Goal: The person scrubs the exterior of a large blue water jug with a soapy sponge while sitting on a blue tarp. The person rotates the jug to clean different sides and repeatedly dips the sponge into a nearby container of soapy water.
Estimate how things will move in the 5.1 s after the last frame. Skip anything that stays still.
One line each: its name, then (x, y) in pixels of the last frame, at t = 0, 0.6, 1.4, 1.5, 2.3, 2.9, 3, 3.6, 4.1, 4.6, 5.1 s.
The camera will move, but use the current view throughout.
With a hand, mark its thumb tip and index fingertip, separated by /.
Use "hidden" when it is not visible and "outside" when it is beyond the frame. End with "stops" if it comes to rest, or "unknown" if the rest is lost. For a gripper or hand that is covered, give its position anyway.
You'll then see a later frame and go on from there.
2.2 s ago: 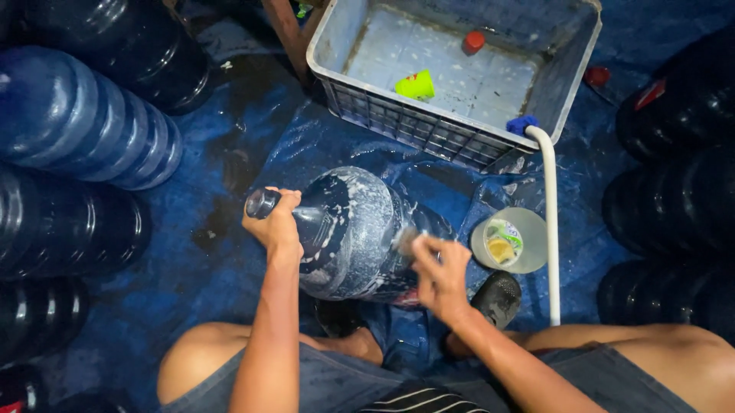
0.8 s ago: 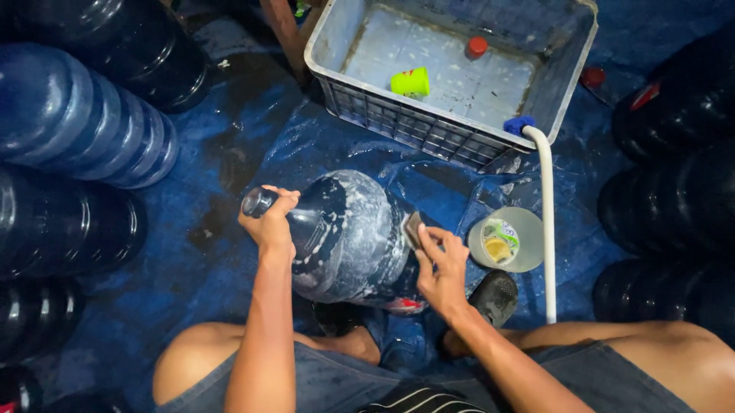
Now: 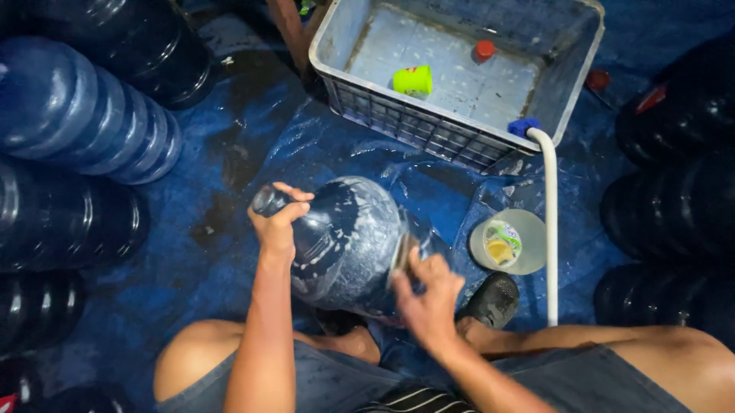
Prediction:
large soapy blue water jug: (354, 247) (355, 247) (360, 234) (360, 232) (361, 236) (357, 230) (353, 230) (357, 239) (356, 242) (358, 244) (354, 249)
small brownish scrubbing sponge: (405, 254) (411, 254) (407, 201) (399, 231) (421, 206) (396, 255) (409, 232) (401, 251) (422, 230) (415, 239) (414, 241)
left hand: (312, 206)/(294, 193) (315, 203)/(305, 196) (306, 191)/(284, 187) (294, 192)/(265, 194) (328, 212)/(312, 186) (302, 185)/(276, 186) (302, 187)/(276, 184) (318, 196)/(293, 186) (309, 198)/(288, 189) (313, 198)/(292, 195) (313, 204)/(292, 197)
right hand: (395, 275)/(405, 253) (405, 270)/(411, 254) (404, 219)/(413, 204) (387, 250)/(400, 228) (429, 226)/(431, 198) (410, 274)/(404, 255) (419, 252)/(416, 231) (414, 263)/(407, 250) (430, 250)/(431, 229) (410, 254)/(411, 252) (406, 263)/(413, 251)

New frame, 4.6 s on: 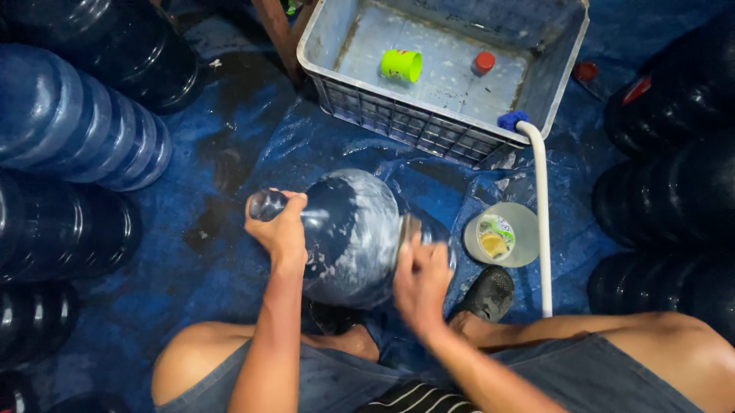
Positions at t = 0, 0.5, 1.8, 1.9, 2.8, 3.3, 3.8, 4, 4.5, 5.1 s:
large soapy blue water jug: (354, 239) (350, 244) (346, 252) (351, 252) (344, 245) (340, 240) stops
small brownish scrubbing sponge: (410, 232) (409, 234) (396, 235) (409, 232) (484, 227) (380, 248) (382, 214) (381, 241) (387, 218) (392, 226)
left hand: (307, 194)/(286, 192) (307, 200)/(286, 194) (309, 206)/(291, 194) (309, 205)/(291, 193) (274, 196)/(246, 195) (267, 203)/(248, 204) (279, 194)/(255, 192) (279, 196)/(252, 194) (279, 194)/(251, 192) (277, 195)/(246, 193)
right hand: (406, 247)/(407, 245) (403, 256)/(409, 244) (403, 256)/(402, 234) (417, 250)/(413, 232) (480, 239)/(491, 239) (372, 267)/(389, 236) (378, 231)/(388, 210) (371, 257)/(385, 230) (395, 238)/(391, 209) (404, 243)/(396, 226)

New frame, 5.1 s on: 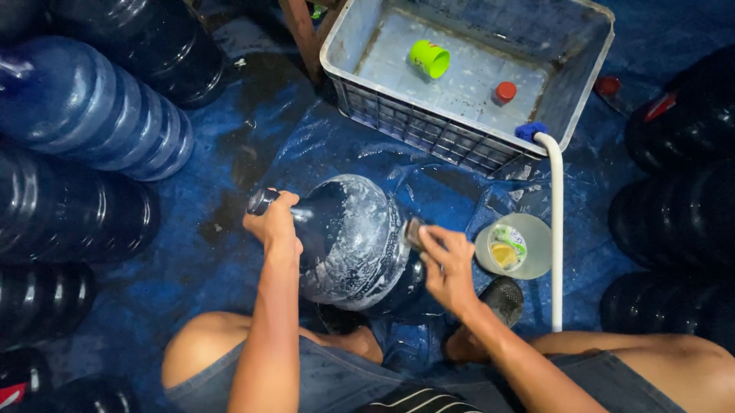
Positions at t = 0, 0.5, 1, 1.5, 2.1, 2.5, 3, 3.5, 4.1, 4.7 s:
small brownish scrubbing sponge: (413, 234) (470, 225) (499, 253) (474, 224) (413, 216) (399, 259) (409, 221) (390, 258) (476, 229) (502, 251)
left hand: (301, 198)/(271, 194) (306, 203)/(283, 194) (315, 213)/(280, 181) (304, 189)/(281, 188) (306, 196)/(284, 191) (300, 193)/(279, 189) (305, 195)/(284, 191) (292, 192)/(267, 195) (294, 192)/(266, 195) (300, 200)/(281, 198)
right hand: (425, 251)/(418, 234) (479, 242)/(469, 224) (510, 253)/(515, 251) (471, 241)/(484, 224) (410, 230)/(417, 213) (386, 280)/(402, 255) (404, 241)/(414, 221) (396, 277)/(393, 259) (476, 247)/(481, 226) (501, 257)/(505, 260)

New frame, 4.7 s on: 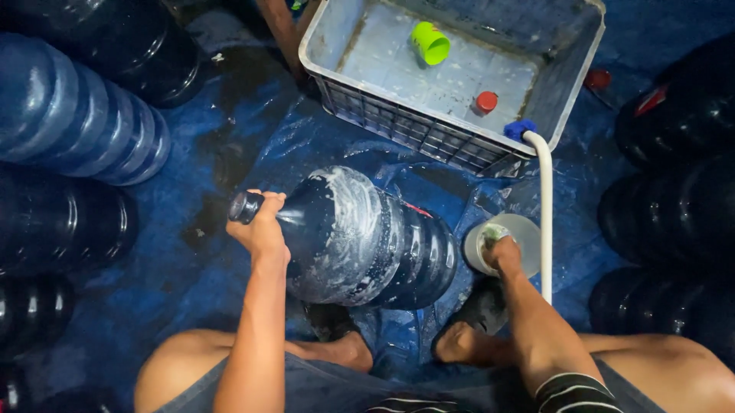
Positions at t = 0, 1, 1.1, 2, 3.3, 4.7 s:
small brownish scrubbing sponge: (491, 242) (384, 233) (391, 232) (397, 220) (398, 232) (442, 216)
left hand: (285, 196)/(265, 195) (290, 189)/(268, 186) (289, 189)/(268, 187) (302, 193)/(284, 188) (292, 192)/(273, 191) (294, 204)/(271, 193)
right hand: (491, 248)/(495, 250) (393, 248)/(390, 227) (405, 249)/(399, 232) (403, 237)/(401, 217) (385, 248)/(398, 226) (448, 234)/(451, 211)

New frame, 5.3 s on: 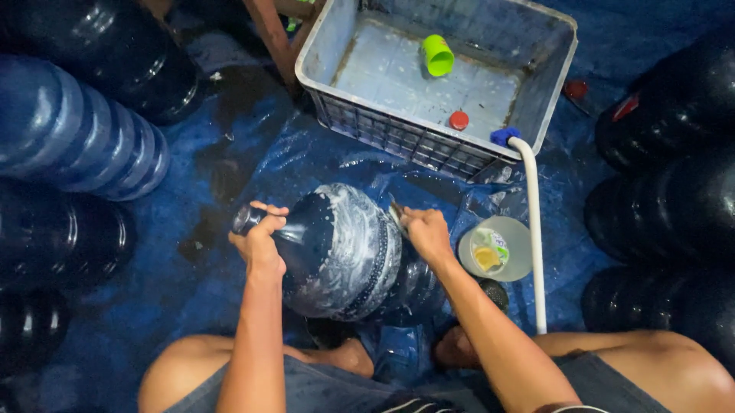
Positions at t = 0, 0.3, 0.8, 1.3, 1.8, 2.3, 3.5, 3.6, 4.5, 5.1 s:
small brownish scrubbing sponge: (397, 216) (405, 242) (414, 237) (410, 232) (389, 236) (400, 237) (394, 212) (392, 213) (382, 263) (423, 234)
left hand: (286, 220)/(267, 211) (287, 224)/(267, 211) (279, 223)/(263, 212) (288, 215)/(270, 203) (283, 213)/(249, 216) (275, 214)/(241, 220) (285, 206)/(240, 216) (283, 207)/(241, 219) (273, 207)/(227, 234) (273, 207)/(226, 235)
right hand: (401, 219)/(402, 208) (409, 257)/(414, 239) (422, 246)/(411, 227) (424, 241)/(410, 215) (401, 248)/(388, 231) (414, 248)/(398, 232) (395, 222)/(401, 213) (391, 224)/(394, 210) (399, 273)/(380, 263) (439, 252)/(429, 234)

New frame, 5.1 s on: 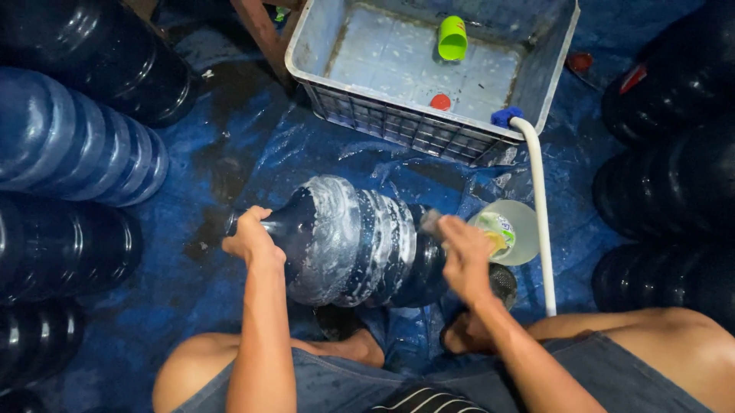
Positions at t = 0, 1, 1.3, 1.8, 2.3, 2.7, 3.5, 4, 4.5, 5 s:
small brownish scrubbing sponge: (432, 223) (489, 218) (459, 217) (409, 212) (459, 226) (456, 218) (417, 203) (419, 206) (423, 230) (428, 237)
left hand: (277, 204)/(233, 235) (280, 209)/(240, 226) (282, 201)/(239, 226) (284, 204)/(239, 227) (284, 209)/(241, 226) (308, 212)/(289, 193) (301, 213)/(281, 204) (309, 217)/(289, 203) (294, 217)/(275, 205) (291, 214)/(272, 203)
right hand: (449, 240)/(438, 222) (489, 227)/(492, 223) (467, 230)/(462, 208) (418, 230)/(405, 205) (467, 239)/(460, 214) (460, 226)/(465, 214) (409, 219)/(412, 205) (424, 215)/(425, 204) (427, 248)/(431, 229) (431, 257)/(434, 231)

